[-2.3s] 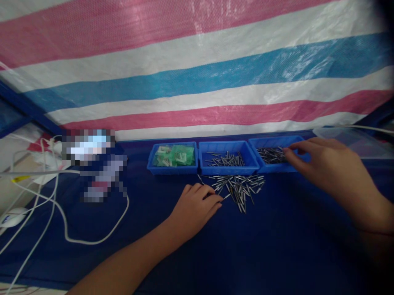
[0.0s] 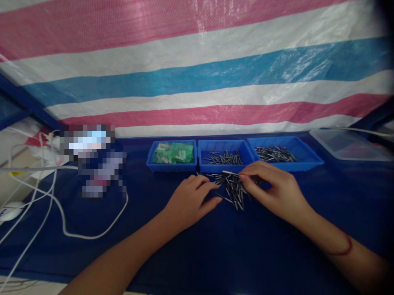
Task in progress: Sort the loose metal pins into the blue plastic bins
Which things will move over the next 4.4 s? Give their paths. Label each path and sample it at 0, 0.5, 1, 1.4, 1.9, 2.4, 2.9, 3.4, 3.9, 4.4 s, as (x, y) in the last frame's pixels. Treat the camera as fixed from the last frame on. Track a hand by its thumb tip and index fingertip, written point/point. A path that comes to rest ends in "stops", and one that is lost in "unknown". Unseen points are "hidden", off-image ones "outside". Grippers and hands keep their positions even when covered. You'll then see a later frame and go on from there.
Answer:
metal pin: hidden hidden (213, 191) (203, 198) (205, 197) (220, 196) (216, 181) (223, 171) hidden hidden
left hand: (221, 202)/(218, 190) (210, 199)/(208, 195) (207, 195)/(205, 197) (211, 208)/(203, 197) (205, 199)/(204, 196) (217, 197)/(218, 198) (216, 178)/(217, 177) (217, 174)/(219, 172) (222, 193)/(221, 182) (222, 195)/(219, 193)
right hand: (245, 178)/(242, 182) (284, 146)/(284, 148) (224, 196)/(223, 199) (222, 202)/(221, 203) (221, 204)/(218, 204) (224, 202)/(218, 197) (215, 188)/(213, 185) (226, 176)/(226, 176) (284, 143)/(282, 145) (254, 159)/(254, 162)

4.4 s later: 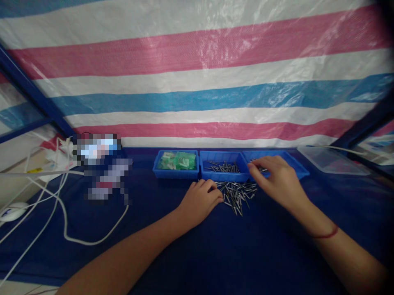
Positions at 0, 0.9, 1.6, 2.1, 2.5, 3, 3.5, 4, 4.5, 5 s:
metal pin: hidden (226, 183) (233, 174) hidden hidden hidden hidden hidden hidden hidden
metal pin: hidden hidden hidden hidden (230, 207) (227, 201) (224, 195) (225, 193) (229, 182) hidden
left hand: (223, 201)/(220, 199) (224, 190)/(224, 184) (228, 196)/(225, 182) (229, 208)/(229, 201) (229, 206)/(226, 204) (228, 205)/(225, 202) (224, 193)/(224, 194) (223, 190)/(224, 190) (223, 192)/(225, 185) (230, 208)/(231, 202)
right hand: (251, 167)/(251, 170) (233, 184)/(230, 186) (246, 177)/(245, 179) (278, 159)/(282, 164) (254, 169)/(255, 171) (234, 193)/(232, 196) (229, 197)/(227, 198) (228, 195)/(226, 199) (236, 185)/(235, 184) (276, 165)/(285, 172)

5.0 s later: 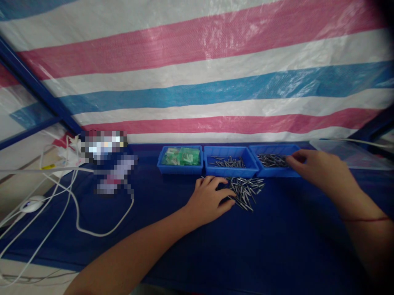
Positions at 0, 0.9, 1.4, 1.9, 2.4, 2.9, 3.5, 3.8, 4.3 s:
metal pin: hidden (229, 184) (229, 183) (231, 175) hidden hidden hidden hidden hidden
left hand: (235, 203)/(236, 197) (228, 185)/(228, 182) (231, 188)/(229, 186) (231, 190)/(229, 179) (234, 201)/(236, 199) (231, 198)/(233, 193) (227, 190)/(230, 188) (229, 193)/(229, 190) (228, 189)/(229, 187)
right hand: (285, 159)/(294, 166) (235, 189)/(231, 186) (232, 185)/(230, 185) (245, 175)/(241, 176) (287, 156)/(289, 162) (243, 180)/(241, 179) (234, 192)/(230, 190) (234, 189)/(232, 192) (235, 185)/(233, 189)

